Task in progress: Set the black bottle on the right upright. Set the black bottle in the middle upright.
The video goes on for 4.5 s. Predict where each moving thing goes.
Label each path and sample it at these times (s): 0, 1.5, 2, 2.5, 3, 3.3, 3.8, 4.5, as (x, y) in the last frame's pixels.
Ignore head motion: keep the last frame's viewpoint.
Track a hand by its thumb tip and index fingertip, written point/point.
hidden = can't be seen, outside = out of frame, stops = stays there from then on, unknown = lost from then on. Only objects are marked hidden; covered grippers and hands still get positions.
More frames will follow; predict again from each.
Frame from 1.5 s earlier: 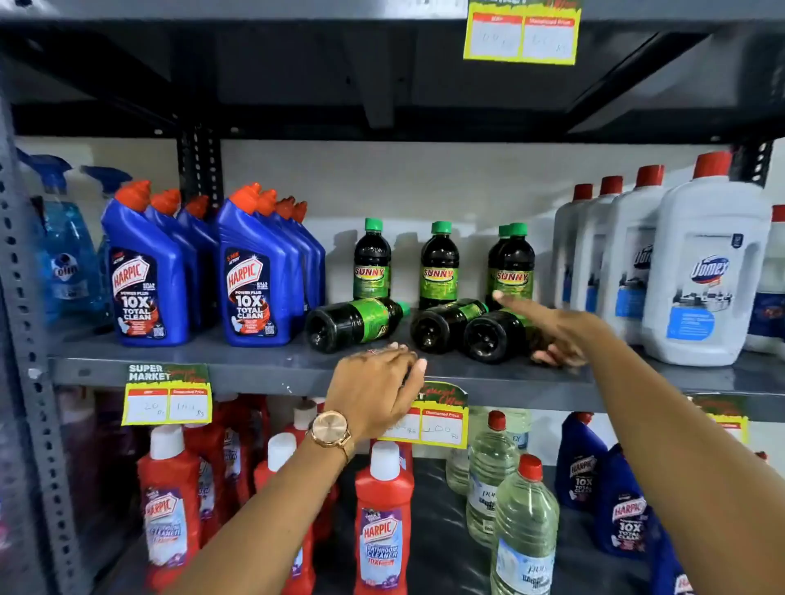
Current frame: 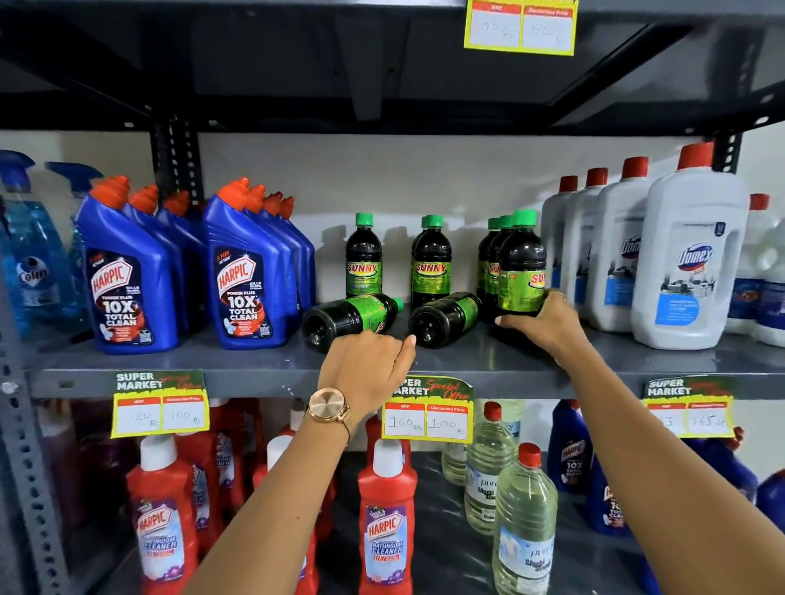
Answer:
black Sunny bottle with green cap: (444, 318) (444, 318) (444, 318) (453, 312) (459, 277) (458, 278) (451, 277) (448, 277)
left hand: (413, 335)/(382, 372) (406, 335)/(382, 376) (397, 356)/(391, 359) stops
right hand: (497, 318)/(525, 303) (514, 331)/(533, 323) (469, 261)/(493, 312) (448, 284)/(466, 319) (429, 301)/(482, 293) (428, 309)/(464, 301) (413, 318)/(467, 290) (426, 325)/(456, 303)

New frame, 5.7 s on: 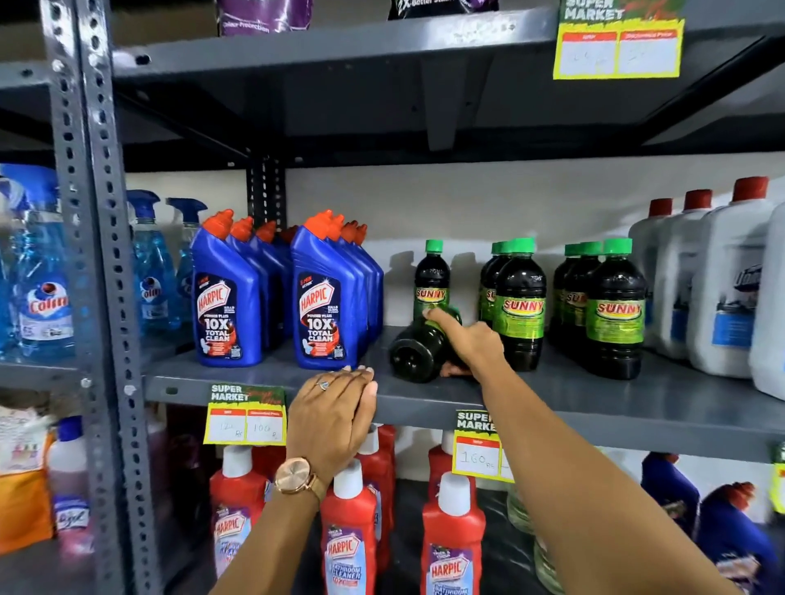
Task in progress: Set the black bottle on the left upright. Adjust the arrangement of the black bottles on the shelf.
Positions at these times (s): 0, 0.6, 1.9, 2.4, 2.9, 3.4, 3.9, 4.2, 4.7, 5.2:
black Sunny bottle with green cap: (424, 345) (441, 302) stops
left hand: (368, 383)/(366, 374) (368, 381)/(367, 380) (368, 383)/(368, 382) (449, 361)/(406, 323) (457, 356)/(426, 342) (453, 354)/(426, 334) (451, 355)/(423, 341) stops
right hand: (424, 308)/(448, 345) (421, 322)/(449, 315) (406, 343)/(447, 324) (503, 367)/(540, 359) (487, 351)/(521, 335) (487, 360)/(520, 334) (489, 361)/(519, 334) (488, 361)/(520, 334) (488, 361)/(522, 340) (486, 360)/(525, 342)

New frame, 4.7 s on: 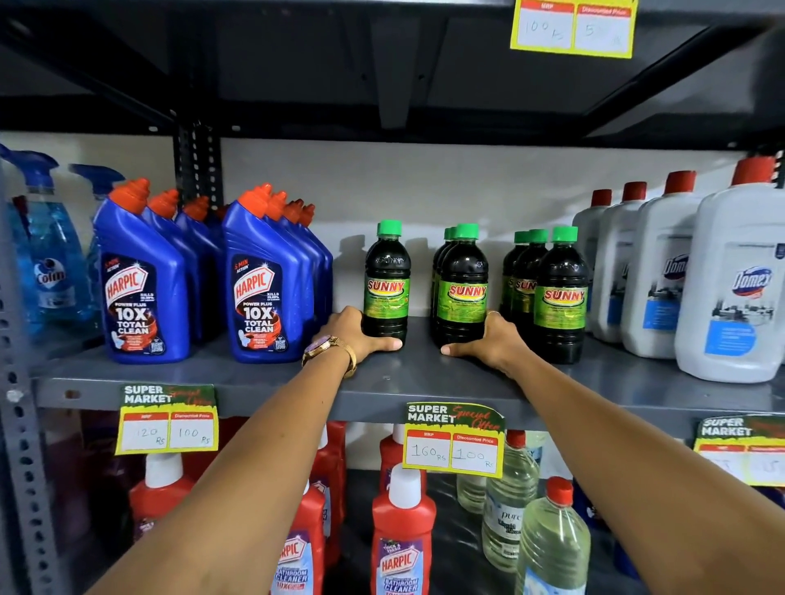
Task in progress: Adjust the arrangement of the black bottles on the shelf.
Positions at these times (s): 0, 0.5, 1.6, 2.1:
black Sunny bottle with green cap: (561, 298) (561, 298) (546, 296) (544, 294)
left hand: (406, 343)/(375, 333) (407, 344)/(371, 334) (536, 374)/(536, 363) (535, 375)/(533, 365)
right hand: (440, 348)/(473, 327) (438, 348)/(476, 329) (532, 352)/(564, 331) (531, 351)/(560, 330)

